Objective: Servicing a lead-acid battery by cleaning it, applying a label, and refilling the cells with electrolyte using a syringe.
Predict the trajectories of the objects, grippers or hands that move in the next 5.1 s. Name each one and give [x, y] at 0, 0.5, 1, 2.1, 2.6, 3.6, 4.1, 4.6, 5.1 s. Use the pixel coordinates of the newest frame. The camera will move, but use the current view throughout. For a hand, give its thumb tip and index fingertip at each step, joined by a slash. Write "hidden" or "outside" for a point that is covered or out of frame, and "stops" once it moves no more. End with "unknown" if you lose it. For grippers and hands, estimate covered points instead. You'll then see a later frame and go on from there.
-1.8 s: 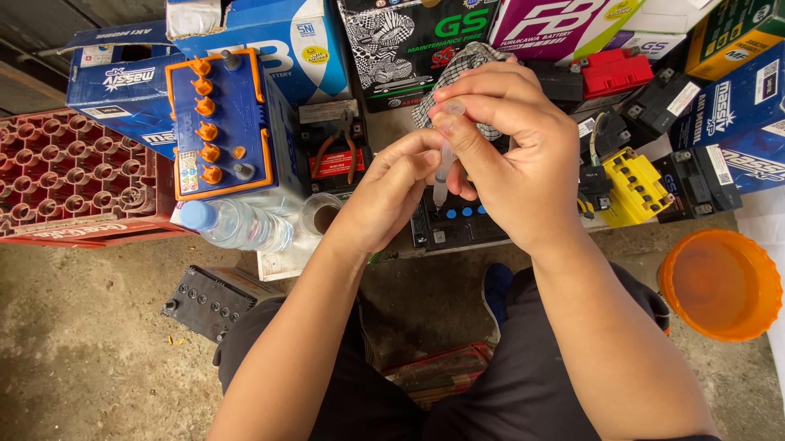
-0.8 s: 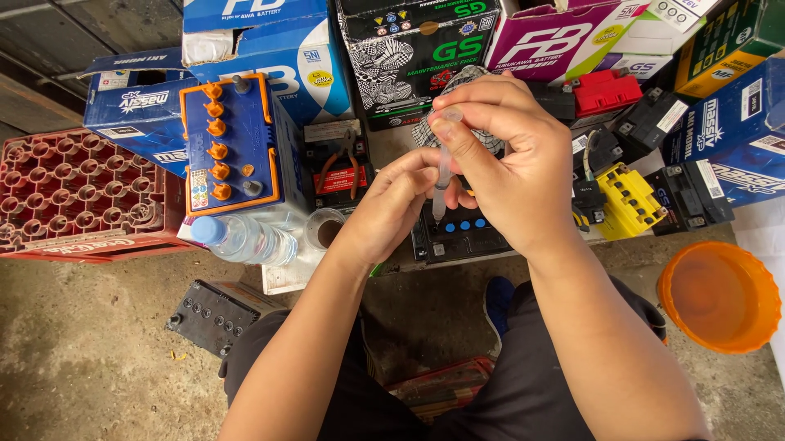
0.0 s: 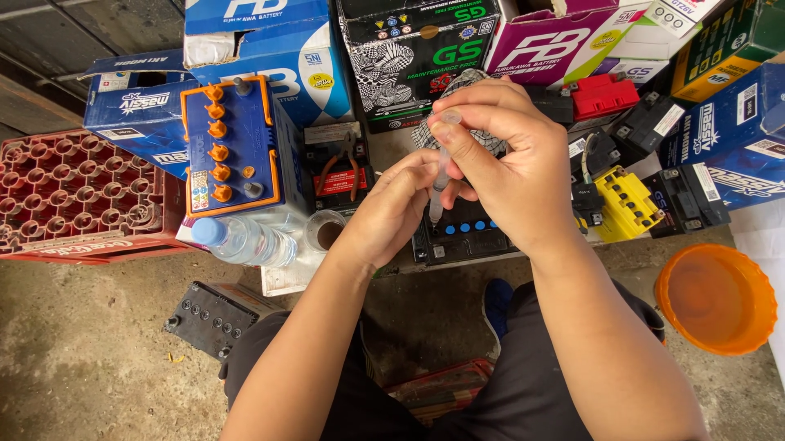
left hand: [430, 171]/[456, 172] [432, 170]/[457, 167] [430, 167]/[455, 166] [433, 174]/[458, 168] [432, 173]/[459, 169] [434, 174]/[461, 174] [434, 175]/[460, 171] [432, 174]/[460, 171] [416, 177]/[437, 172]
right hand: [439, 131]/[436, 123] [440, 133]/[434, 118] [440, 136]/[424, 116] [442, 127]/[424, 119] [443, 126]/[426, 121] [448, 118]/[427, 116] [447, 119]/[429, 113] [444, 118]/[427, 114] [437, 155]/[425, 111]

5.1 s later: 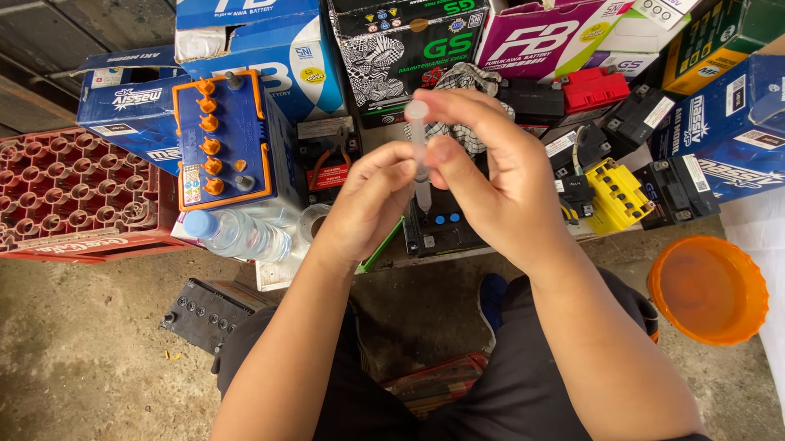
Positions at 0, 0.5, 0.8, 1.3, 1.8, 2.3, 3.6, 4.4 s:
clear plastic syringe: [421, 165] [434, 186] [544, 248] [657, 314] [688, 326] [662, 308] [651, 290] [656, 290]
left hand: [411, 170]/[432, 164] [422, 199]/[439, 162] [516, 258]/[544, 227] [617, 321]/[652, 319] [647, 333]/[699, 326] [613, 306]/[641, 291] [611, 285]/[624, 268] [612, 285]/[621, 267]
right hand: [430, 146]/[418, 102] [463, 261]/[497, 172] [514, 330]/[596, 217] [586, 351]/[670, 292] [618, 339]/[664, 299] [623, 311]/[647, 290] [625, 284]/[641, 274] [627, 286]/[643, 275]

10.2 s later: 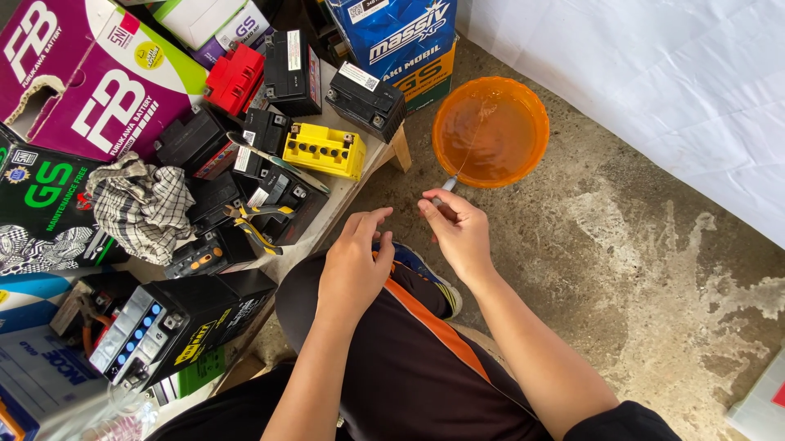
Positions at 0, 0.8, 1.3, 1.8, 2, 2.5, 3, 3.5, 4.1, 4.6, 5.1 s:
clear plastic syringe: [444, 191] [411, 203] [282, 237] [2, 363] [12, 356] [44, 346] [71, 339] [79, 336] [88, 330] [81, 325] [80, 325]
left hand: [386, 235]/[388, 209] [376, 265]/[392, 243] [192, 330]/[167, 301] [39, 336]/[7, 310] [60, 337]/[24, 304] [72, 346]/[27, 308] [83, 346]/[41, 307] [91, 344]/[52, 295] [97, 333]/[101, 311] [96, 331]/[105, 314] [97, 330]/[108, 313]
right hand: [422, 203]/[424, 195] [418, 210]/[404, 186] [289, 238]/[271, 222] outside outside [27, 339]/[21, 334] [45, 340]/[31, 336] [52, 330]/[40, 324] [51, 329]/[52, 321] [41, 318]/[49, 314] [33, 315]/[42, 308]

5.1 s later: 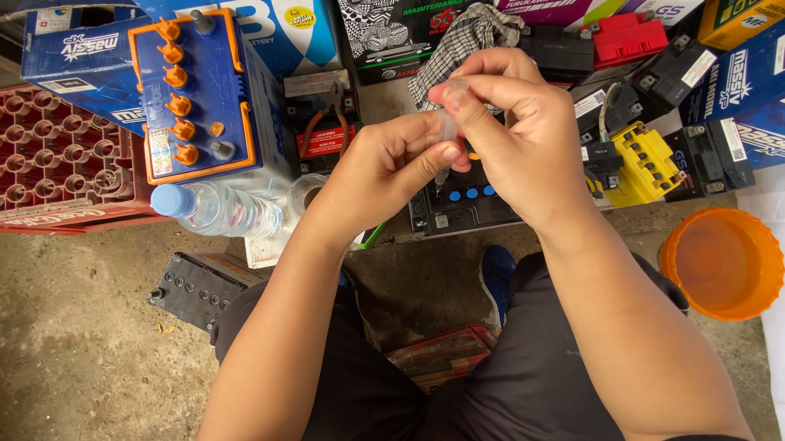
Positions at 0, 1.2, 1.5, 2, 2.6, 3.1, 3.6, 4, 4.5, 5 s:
left hand: [453, 154]/[463, 147] [446, 155]/[445, 104] [419, 109]/[428, 124] [431, 109]/[462, 115] [430, 110]/[469, 111] [431, 115]/[468, 115] [432, 116]/[466, 118] [430, 115]/[468, 117] [430, 115]/[464, 120] [435, 124]/[471, 121]
right hand: [450, 98]/[435, 94] [444, 90]/[438, 78] [436, 95]/[432, 82] [440, 89]/[433, 86] [438, 80]/[430, 79] [442, 65]/[433, 66] [443, 57]/[432, 50] [439, 53]/[428, 48] [437, 54]/[427, 52] [444, 66]/[432, 56]

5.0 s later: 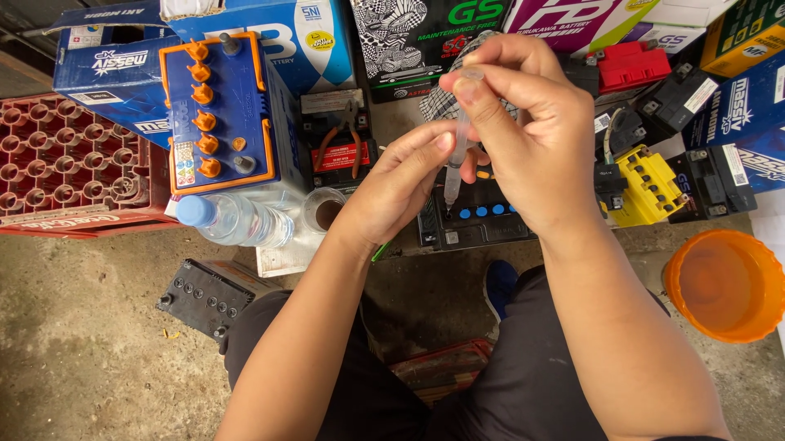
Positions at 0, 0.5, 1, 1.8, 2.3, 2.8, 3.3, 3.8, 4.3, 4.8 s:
left hand: [450, 140]/[483, 138] [446, 145]/[477, 132] [447, 142]/[481, 142] [451, 153]/[478, 146] [449, 157]/[475, 147] [449, 156]/[476, 146] [450, 158]/[476, 149] [449, 157]/[476, 150] [450, 156]/[477, 149] [447, 156]/[470, 147]
right hand: [462, 88]/[450, 78] [464, 94]/[442, 84] [470, 76]/[447, 71] [470, 92]/[449, 97] [466, 96]/[448, 100] stops

